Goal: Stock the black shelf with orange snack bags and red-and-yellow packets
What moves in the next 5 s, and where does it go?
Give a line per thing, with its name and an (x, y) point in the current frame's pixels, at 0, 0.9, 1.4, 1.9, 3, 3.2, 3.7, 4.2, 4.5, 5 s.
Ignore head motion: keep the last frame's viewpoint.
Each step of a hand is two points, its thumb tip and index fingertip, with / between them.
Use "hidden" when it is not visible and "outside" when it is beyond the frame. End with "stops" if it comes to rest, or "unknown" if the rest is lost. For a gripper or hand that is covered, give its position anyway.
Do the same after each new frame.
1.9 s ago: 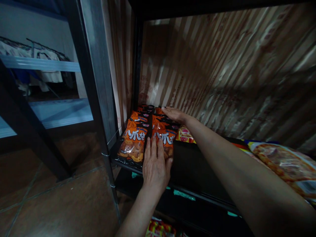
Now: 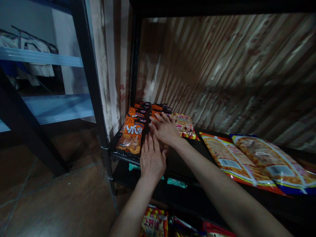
left hand: (162, 150)/(155, 134) (162, 151)/(154, 135) (162, 150)/(154, 135) (162, 151)/(154, 135) (172, 179)/(179, 173) (172, 187)/(180, 183) (150, 172)/(156, 161) (132, 166)/(133, 153) (133, 164)/(133, 152) (131, 159)/(131, 146)
right hand: (150, 124)/(150, 118) (157, 121)/(157, 117) (158, 115)/(158, 116) (155, 113)/(153, 114) (176, 155)/(171, 145) (176, 158)/(171, 148) (166, 154)/(161, 143) (131, 127)/(131, 120) (130, 124)/(131, 120) (134, 119)/(135, 116)

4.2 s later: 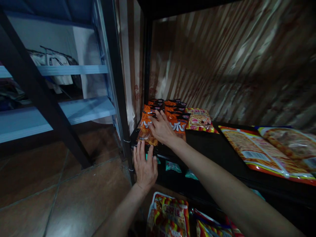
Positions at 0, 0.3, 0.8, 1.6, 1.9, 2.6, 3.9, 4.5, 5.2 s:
left hand: (153, 157)/(153, 146) (153, 156)/(153, 145) (151, 151)/(150, 140) unknown
right hand: (149, 123)/(148, 117) (147, 121)/(148, 117) (151, 116)/(151, 113) (143, 110)/(145, 106) (143, 109)/(145, 109) (143, 109)/(146, 110) (151, 103)/(150, 104) (156, 111)/(154, 110) (197, 142)/(193, 136)

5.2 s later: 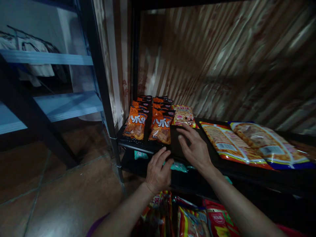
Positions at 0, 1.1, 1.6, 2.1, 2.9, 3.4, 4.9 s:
left hand: (168, 166)/(175, 161) (161, 154)/(163, 142) (163, 156)/(167, 144) (163, 156)/(166, 145) (162, 156)/(164, 147) (162, 157)/(165, 147) (166, 190)/(166, 183)
right hand: (180, 136)/(176, 130) (166, 119)/(167, 112) (163, 113)/(162, 108) (154, 109)/(154, 107) (154, 109)/(154, 107) (157, 107)/(156, 107) (197, 205)/(191, 199)

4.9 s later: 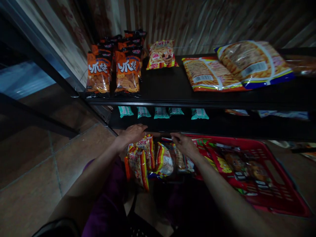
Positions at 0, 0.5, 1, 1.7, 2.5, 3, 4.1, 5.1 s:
red-and-yellow snack packet: (138, 166) (138, 166) (134, 164) (138, 157) (145, 142) (142, 140) (156, 132) (148, 126)
right hand: (173, 138)/(169, 135) (149, 146)/(149, 148) (139, 153)/(144, 157) (146, 142)/(151, 148) (155, 125)/(155, 130) (150, 129)/(147, 129) unknown

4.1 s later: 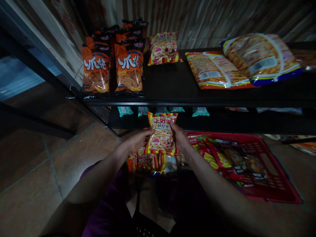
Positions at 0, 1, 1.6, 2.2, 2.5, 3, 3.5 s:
red-and-yellow snack packet: (161, 134) (153, 127) (150, 124) (153, 125) (155, 126) (151, 126) (157, 128)
left hand: (155, 131)/(158, 131) (150, 124)/(152, 123) (146, 120)/(145, 120) (147, 120)/(148, 121) (148, 121)/(150, 122) (148, 123)/(147, 121) (153, 126)/(151, 123)

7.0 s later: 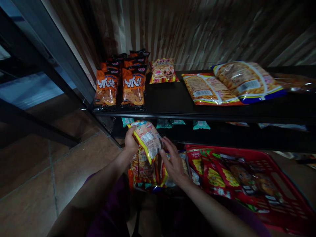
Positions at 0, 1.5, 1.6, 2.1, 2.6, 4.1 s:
red-and-yellow snack packet: (147, 139) (160, 140) (161, 140) (160, 144) (158, 144) (158, 140)
left hand: (135, 126)/(139, 125) (146, 130)/(147, 132) (147, 130)/(147, 132) (149, 133)/(149, 132) (147, 132)/(148, 134) (144, 132)/(144, 135)
right hand: (161, 151)/(161, 139) (174, 142)/(174, 142) (174, 142)/(174, 142) (175, 144)/(177, 144) (172, 143)/(176, 143) (177, 139)/(178, 142)

